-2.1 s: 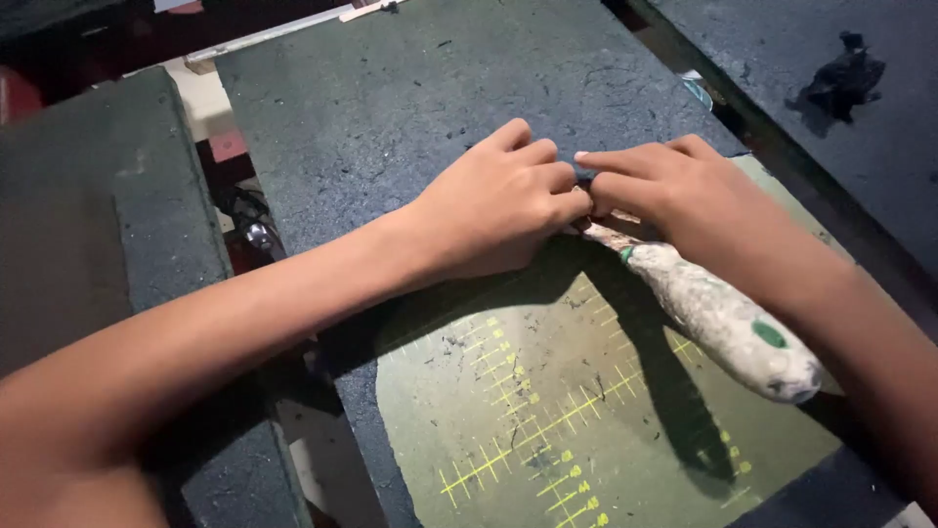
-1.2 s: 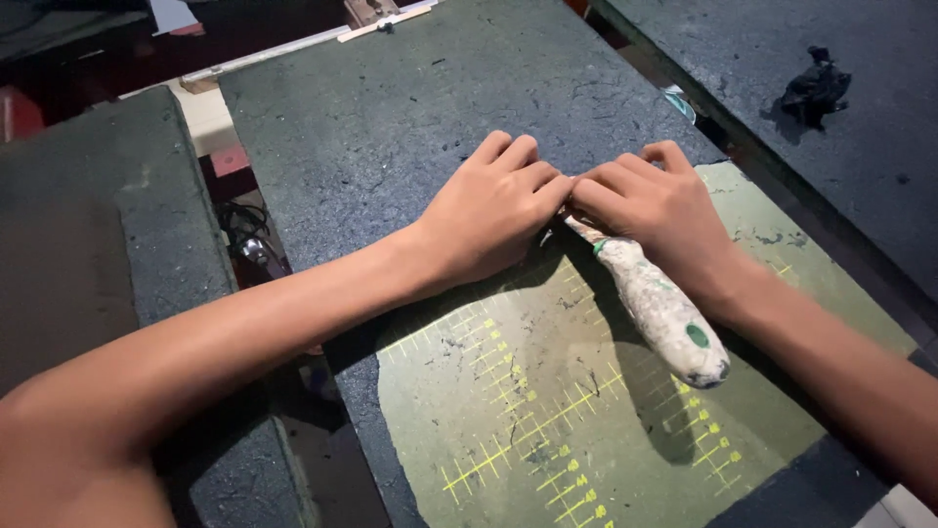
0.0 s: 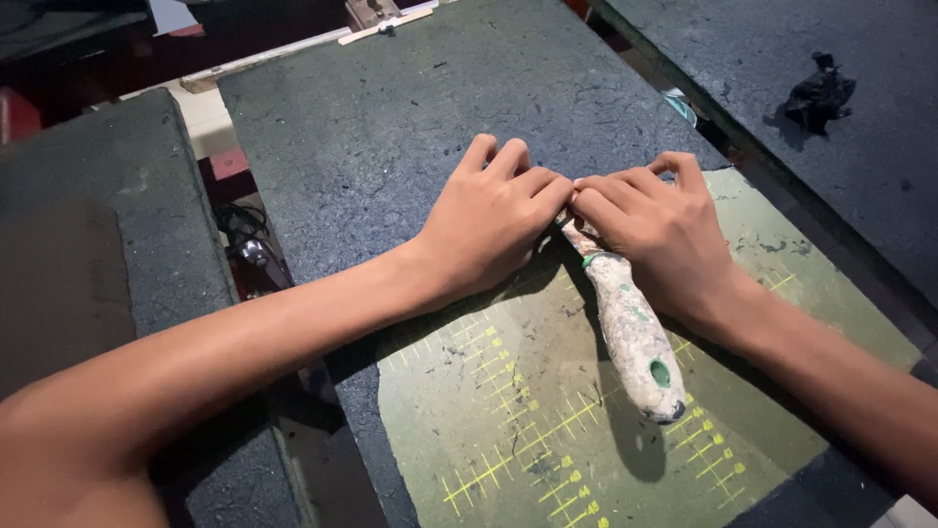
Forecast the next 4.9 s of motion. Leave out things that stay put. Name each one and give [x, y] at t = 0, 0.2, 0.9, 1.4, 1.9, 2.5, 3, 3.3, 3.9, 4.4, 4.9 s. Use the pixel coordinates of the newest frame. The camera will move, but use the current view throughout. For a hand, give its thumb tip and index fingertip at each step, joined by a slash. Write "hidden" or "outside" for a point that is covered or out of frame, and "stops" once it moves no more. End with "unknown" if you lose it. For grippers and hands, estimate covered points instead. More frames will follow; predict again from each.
rusty putty knife with white and green handle: [610, 274] [611, 269] [614, 258] [572, 212] [541, 263] [521, 274] [524, 283] [521, 284] [518, 273] stops
left hand: [541, 196]/[548, 201] [535, 197]/[547, 201] [542, 194]/[541, 214] [559, 191]/[544, 190] [562, 175]/[555, 180] [561, 165]/[552, 169] [553, 175]/[556, 181] [564, 176]/[564, 181] [543, 168]/[552, 180] stops
right hand: [580, 197]/[592, 217] [581, 190]/[597, 216] [585, 218]/[589, 219] [625, 206]/[602, 179] [590, 201]/[581, 169] [605, 193]/[590, 171] [588, 187]/[575, 175] [589, 180]/[584, 185] [585, 176]/[589, 186] [579, 195]/[576, 157] [581, 193]/[584, 170]

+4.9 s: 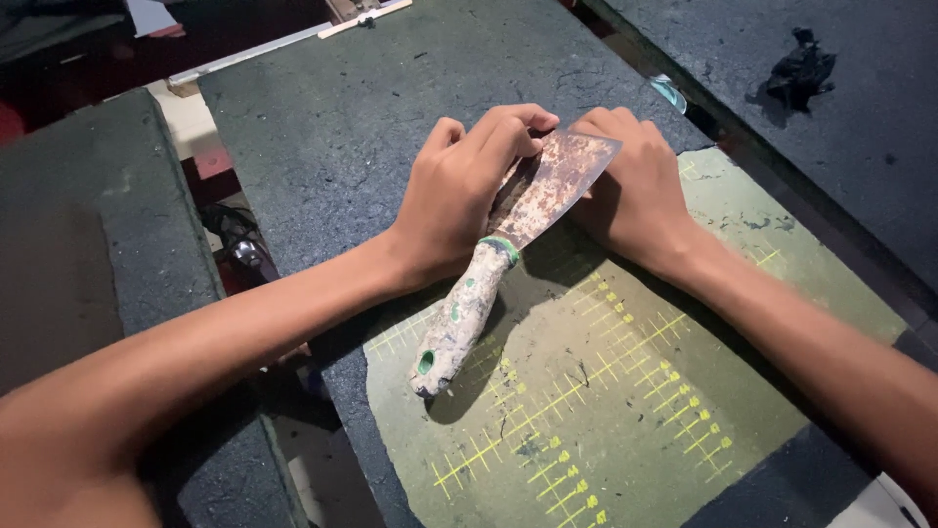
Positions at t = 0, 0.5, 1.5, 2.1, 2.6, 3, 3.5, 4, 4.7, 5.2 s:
left hand: [519, 151]/[521, 160] [518, 150]/[520, 160] [519, 150]/[523, 162] [524, 159]/[523, 165] [522, 151]/[523, 167] [521, 146]/[522, 160] [532, 154]/[524, 168] [521, 159]/[523, 167] [538, 153]/[527, 168] [525, 152]/[525, 167]
right hand: [562, 177]/[565, 154] [562, 175]/[576, 165] [562, 166]/[586, 168] [560, 171]/[577, 153] [574, 187]/[572, 156] [603, 178]/[589, 167] [590, 183]/[596, 157] [573, 140]/[589, 172] [569, 168]/[585, 172] [570, 155]/[592, 159]

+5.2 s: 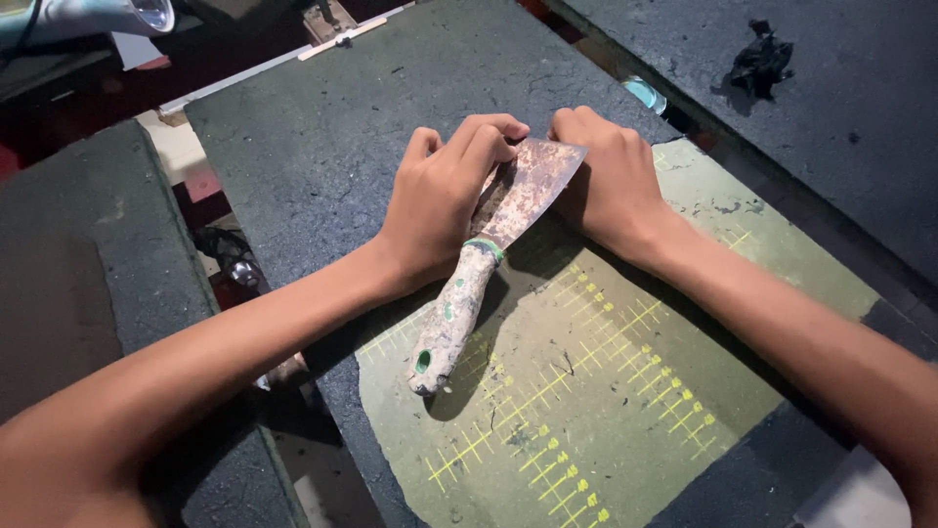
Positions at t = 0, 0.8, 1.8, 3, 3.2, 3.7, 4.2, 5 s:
left hand: [496, 153]/[498, 168] [494, 156]/[496, 170] [501, 155]/[498, 168] [492, 165]/[506, 127] [498, 165]/[509, 128] [466, 167]/[511, 140] [464, 160]/[511, 138] [458, 153]/[509, 140]
right hand: [544, 154]/[566, 156] [545, 171]/[564, 149] [555, 167]/[567, 153] [558, 163]/[563, 165] [555, 175]/[559, 162] [563, 165]/[567, 165] [555, 155]/[563, 151] [554, 174]/[571, 159]

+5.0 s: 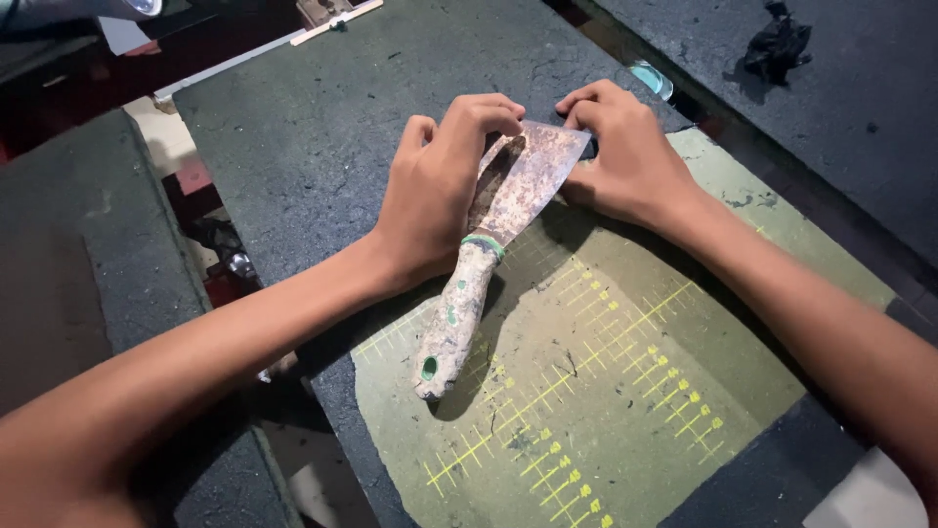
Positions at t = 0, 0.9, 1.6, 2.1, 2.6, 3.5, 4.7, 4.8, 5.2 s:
left hand: [457, 147]/[511, 134] [483, 147]/[512, 143] [468, 140]/[511, 135] [450, 151]/[509, 137] [479, 147]/[511, 141] [477, 145]/[512, 143] [451, 152]/[506, 140] [463, 143]/[505, 140] [474, 157]/[512, 143]
right hand: [558, 168]/[576, 151] [578, 157]/[572, 148] [563, 150]/[573, 153] [566, 160]/[571, 153] [566, 149]/[573, 149] [574, 154]/[571, 145] [565, 165]/[600, 150] [566, 158]/[586, 141] [577, 147]/[603, 153]

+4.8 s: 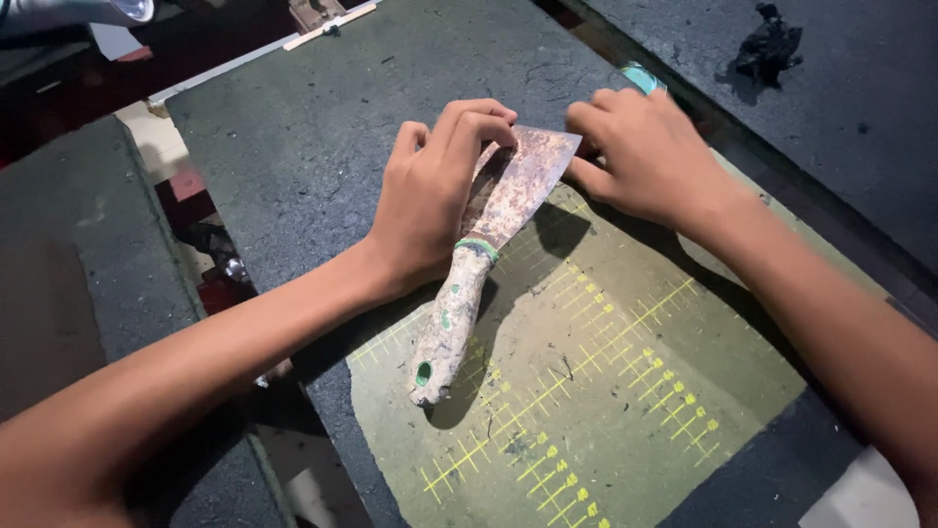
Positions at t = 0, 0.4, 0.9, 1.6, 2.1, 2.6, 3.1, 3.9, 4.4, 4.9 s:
rusty putty knife with white and green handle: [472, 258] [476, 257] [476, 257] [474, 256] [476, 271] [477, 272] [454, 229] [647, 128] [621, 180] [623, 161]
left hand: [460, 145]/[502, 142] [471, 159]/[509, 145] [461, 145]/[507, 138] [480, 140]/[501, 138] [522, 176]/[531, 173] [516, 173]/[532, 170] [504, 162]/[515, 149] [584, 160]/[582, 149] [558, 183]/[566, 181] [563, 160]/[566, 164]
right hand: [563, 159]/[583, 143] [574, 148]/[600, 155] [611, 112]/[611, 105] [749, 4]/[753, 5] outside/[848, 11] [790, 20]/outside [783, 6]/outside [653, 159]/[642, 154] [647, 206]/[616, 177] [648, 191]/[636, 176]

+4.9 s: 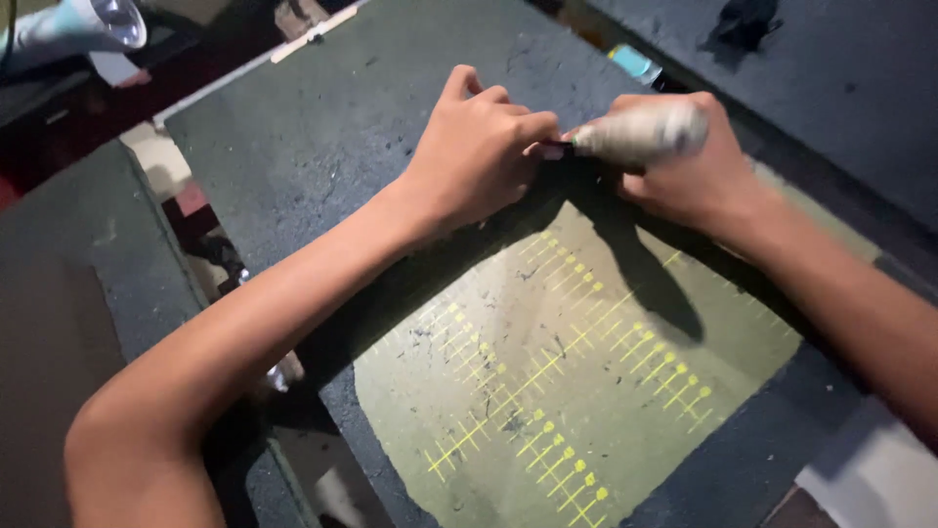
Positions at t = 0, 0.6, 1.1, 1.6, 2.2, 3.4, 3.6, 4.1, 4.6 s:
rusty putty knife with white and green handle: [598, 141] [593, 158] [650, 71] [598, 168] [635, 150] [659, 188] [660, 185] [701, 171] [638, 210]
left hand: [539, 145]/[541, 149] [505, 160]/[525, 152] [526, 147]/[547, 91] [524, 143]/[550, 151] [557, 170]/[572, 141] [563, 436]/[603, 374] [575, 448]/[603, 370] [591, 408]/[662, 371] [525, 450]/[667, 319]
right hand: [626, 168]/[612, 155] [596, 164]/[561, 147] [590, 133]/[616, 142] [604, 153]/[563, 144] [622, 163]/[582, 150] [621, 146]/[606, 135] [620, 139]/[608, 132] [665, 173]/[615, 145] [645, 147]/[605, 157]

